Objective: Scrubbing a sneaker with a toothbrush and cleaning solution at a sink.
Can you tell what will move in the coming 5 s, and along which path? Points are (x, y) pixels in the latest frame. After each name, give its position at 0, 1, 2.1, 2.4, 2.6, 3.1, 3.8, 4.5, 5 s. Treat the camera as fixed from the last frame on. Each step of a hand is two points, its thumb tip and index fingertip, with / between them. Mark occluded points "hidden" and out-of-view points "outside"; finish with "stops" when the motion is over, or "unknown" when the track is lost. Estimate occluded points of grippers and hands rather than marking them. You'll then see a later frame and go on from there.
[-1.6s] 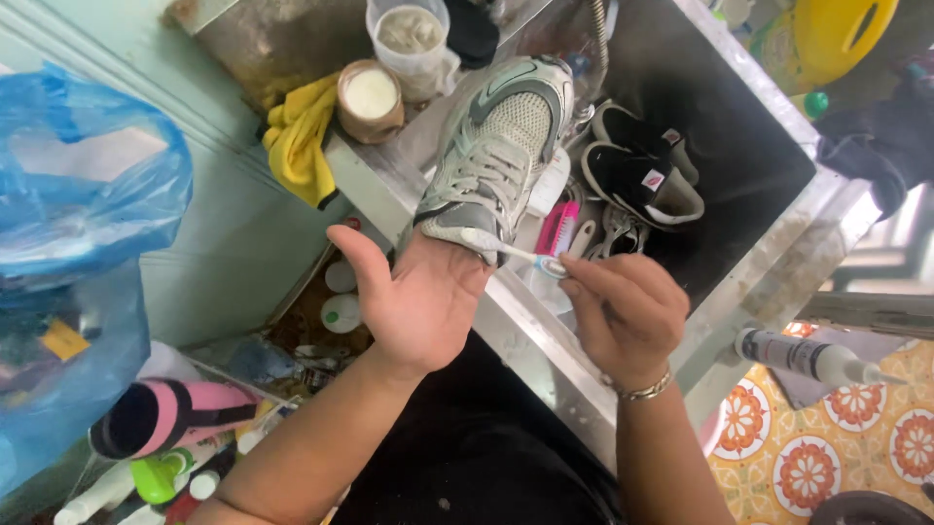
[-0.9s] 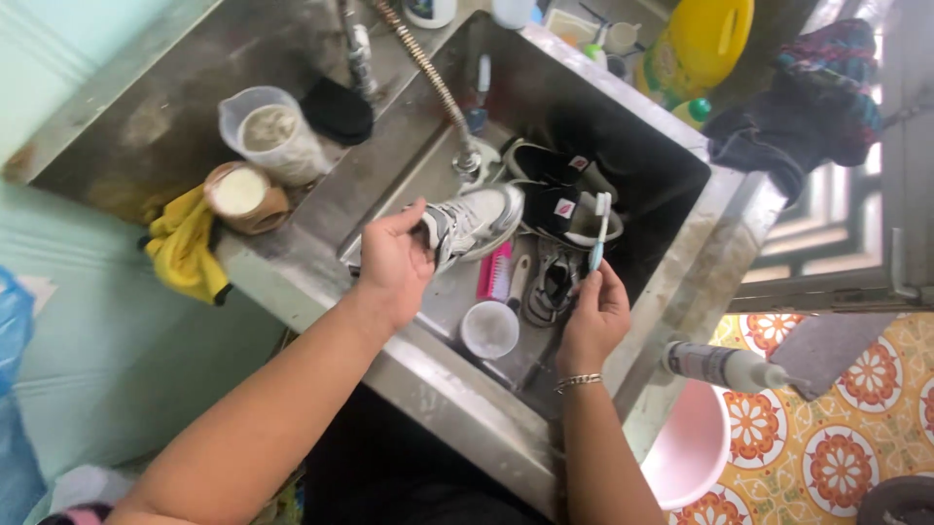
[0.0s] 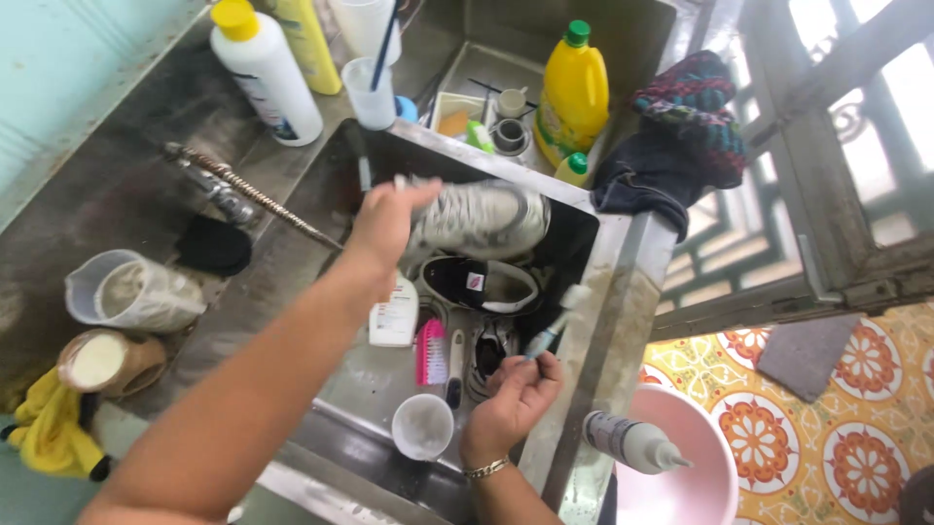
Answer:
grey and white sneaker: (470, 219) (499, 153) (458, 147) stops
blue and white toothbrush: (552, 330) (523, 312) (404, 369) (410, 369) (417, 371) (399, 386) (377, 406) stops
flexible metal faucet with spray head: (345, 273) (345, 273) (345, 273) (345, 273) (345, 272) (335, 289) (332, 277) (320, 290) (322, 296)
left hand: (433, 185)/(445, 190) (481, 129)/(443, 123) (248, 199)/(192, 155) (344, 276)/(351, 267) (365, 276)/(368, 264) (308, 264)/(345, 267) (382, 266)/(350, 255) (374, 279)/(360, 280) (372, 275)/(359, 278)
right hand: (528, 364)/(536, 353) (520, 347)/(518, 337) (418, 393)/(414, 373) (423, 393)/(419, 371) (430, 393)/(426, 371) (412, 394)/(419, 363) (394, 383)/(400, 357) outside/(312, 519) unknown

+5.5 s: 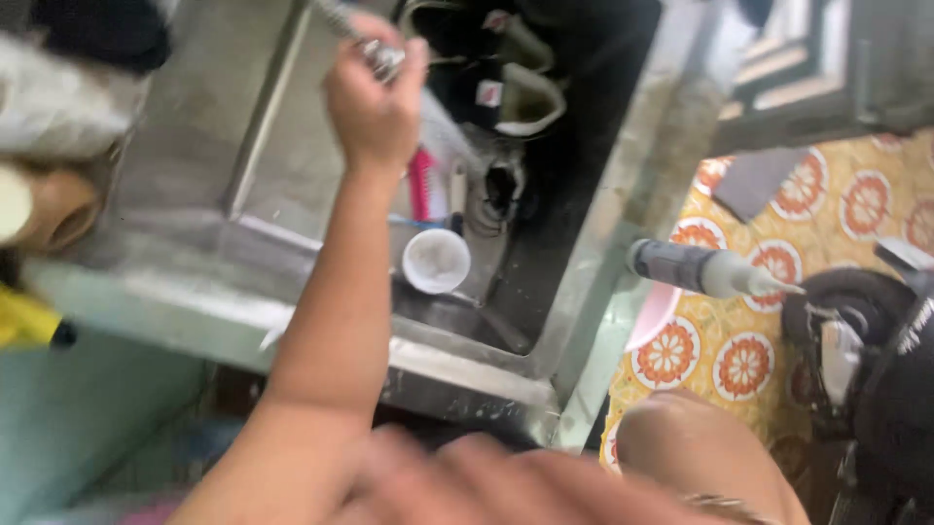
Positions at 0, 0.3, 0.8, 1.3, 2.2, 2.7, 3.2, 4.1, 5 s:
grey and white sneaker: (498, 193) (495, 182) (490, 166) (485, 175) (486, 162) (491, 144) (376, 243) (245, 370) (300, 415)
flexible metal faucet with spray head: (382, 58) (349, 83) (355, 63) (360, 60) (349, 73) stops
left hand: (414, 43)/(392, 49) (402, 61)/(385, 60) (363, 27)/(385, 59) (394, 34)/(369, 37) outside outside (361, 312)/(329, 238) (198, 413)/(260, 378) (192, 442)/(262, 395)
right hand: outside/(552, 481) (437, 167)/(431, 147) (465, 202)/(478, 186) (494, 192)/(500, 185) (577, 181)/(481, 156) (584, 197)/(468, 172) (465, 231)/(438, 200) (304, 345)/(287, 318) (713, 176)/(740, 150)

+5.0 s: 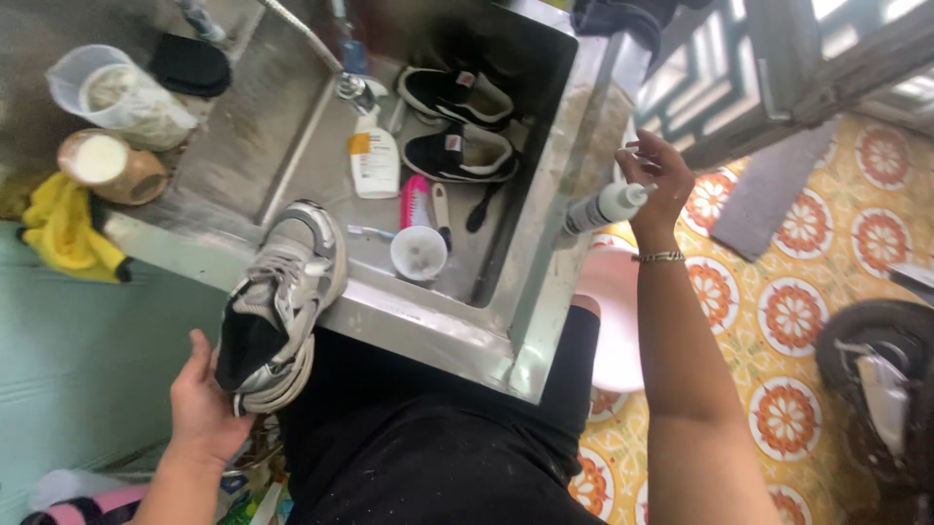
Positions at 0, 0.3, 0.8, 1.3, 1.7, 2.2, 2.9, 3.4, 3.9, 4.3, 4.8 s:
grey and white sneaker: (282, 309) (282, 306) (281, 293) (260, 277) (267, 267) (273, 268) (271, 292) (286, 281) (289, 288) (293, 291) (287, 284)
small brush with beige handle: (441, 213) (441, 213) (441, 213) (436, 204) hidden hidden hidden (426, 157) stops
left hand: (206, 335)/(264, 326) (212, 358)/(240, 331) (210, 308)/(193, 313) (236, 291)/(260, 276) (238, 267)/(270, 253) (239, 256)/(281, 243) (263, 309)/(238, 316) (265, 302)/(256, 297) (271, 321)/(263, 301) (276, 337)/(271, 316) (275, 341)/(265, 319)
right hand: (626, 159)/(643, 137) (607, 158)/(629, 132) (497, 269)/(510, 258) (434, 218)/(451, 193) (418, 191)/(427, 177) (414, 253)/(408, 244) (434, 247)/(432, 238) (350, 269)/(343, 257) (359, 253)/(357, 255) (513, 169)/(513, 178) (331, 336)/(331, 313)

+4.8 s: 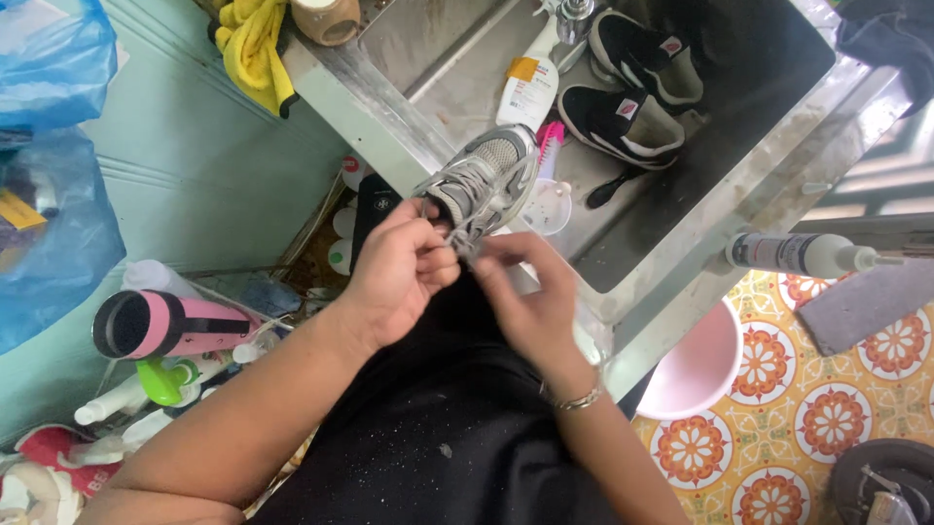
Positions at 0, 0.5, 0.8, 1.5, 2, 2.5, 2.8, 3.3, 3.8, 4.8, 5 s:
grey and white sneaker: (474, 190) (498, 219) (517, 245) (522, 266) (518, 266) (534, 262) (534, 273) (542, 272) (541, 278) (532, 281) (529, 280)
left hand: (439, 240)/(438, 214) (476, 289)/(477, 297) (496, 335)/(517, 326) (514, 339)/(523, 314) (509, 316)/(508, 301) (544, 301)/(547, 287) (511, 281)/(527, 294) (520, 312)/(534, 302) (513, 327)/(519, 316) (478, 310)/(484, 308) (475, 311)/(481, 306)
right hand: (491, 260)/(503, 238) (565, 294)/(556, 295) (598, 301)/(579, 300) (571, 328)/(567, 331) (537, 316)/(544, 308) (558, 288)/(556, 277) (540, 313)/(552, 297) (534, 316)/(546, 310) (545, 328)/(549, 320) (580, 330)/(585, 331) (622, 343)/(625, 344)

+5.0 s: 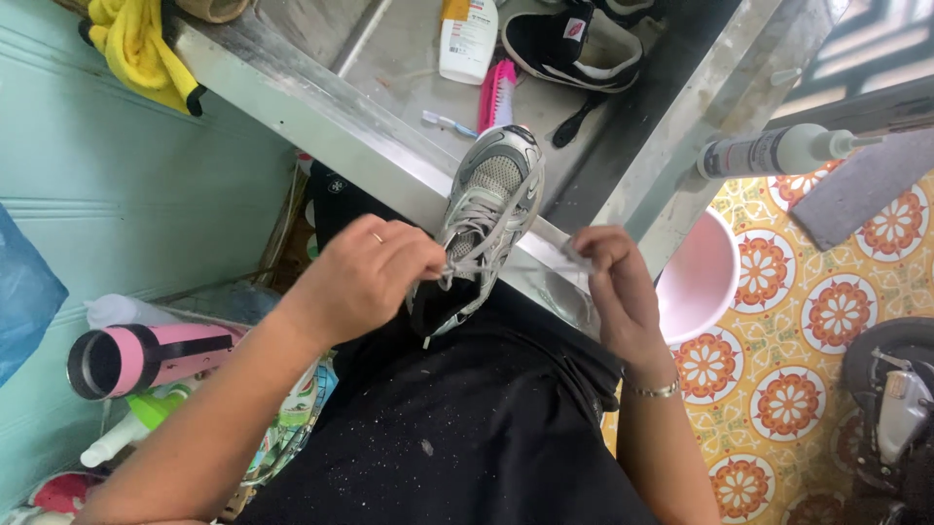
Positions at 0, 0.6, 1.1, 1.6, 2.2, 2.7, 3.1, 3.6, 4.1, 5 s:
grey and white sneaker: (482, 223) (486, 214) (485, 210) (486, 207) (487, 213) (455, 185) (442, 166) (407, 172) (404, 190) (388, 144)
blue and white toothbrush: (451, 124) (451, 124) (451, 124) (451, 124) (451, 124) (451, 124) (451, 124) (451, 124) (451, 124) outside
left hand: (429, 267)/(433, 260) (463, 266)/(455, 257) (465, 290)/(469, 268) (463, 259)/(458, 258) (461, 279)/(450, 255) (409, 176)/(418, 145) (397, 145)/(405, 123) (338, 168)/(350, 140) (367, 218)/(356, 253) (332, 172)/(353, 155)
right hand: (593, 268)/(595, 268) (469, 272)/(477, 256) (476, 296)/(501, 276) (483, 276)/(495, 244) (527, 300)/(535, 284) (612, 300)/(615, 291) (637, 307)/(640, 299) (606, 213)/(607, 203) (482, 123)/(487, 112) outside

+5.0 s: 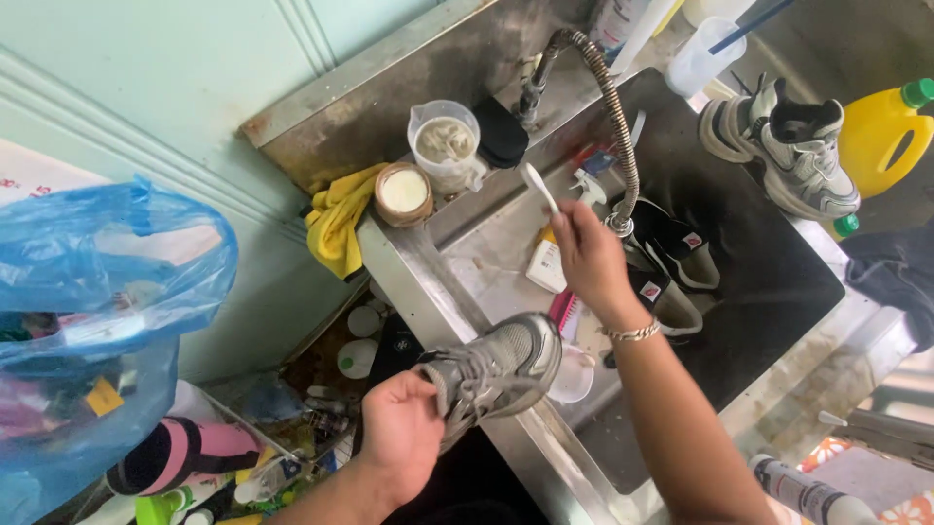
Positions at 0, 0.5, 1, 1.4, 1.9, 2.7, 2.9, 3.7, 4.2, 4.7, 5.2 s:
grey and white sneaker: (482, 376) (485, 371) (476, 351) (478, 344) (479, 349) (476, 345) (478, 344) (479, 354) (481, 313) (494, 333) (494, 328)
blue and white toothbrush: (549, 201) (458, 154) (502, 199) (552, 328) (536, 327) (539, 317) (561, 340) (574, 333) (442, 150) (521, 204) (563, 378)
left hand: (426, 383)/(449, 373) (464, 363)/(496, 343) (475, 349)/(487, 330) (484, 347)/(490, 332) (468, 330)/(497, 324) (482, 342)/(495, 329) (482, 342)/(495, 330) (494, 345)/(505, 338) (542, 338)/(533, 345) (550, 372)/(561, 365) (547, 377)/(561, 366)
right hand: (548, 223)/(552, 216) (468, 151)/(487, 145) (528, 221)/(537, 215) (569, 337)/(575, 330) (559, 337)/(563, 328) (563, 330)/(568, 326) (571, 346)/(577, 341) (587, 337)/(593, 330) (460, 153)/(469, 155) (541, 219)/(545, 211) (570, 405)/(575, 392)

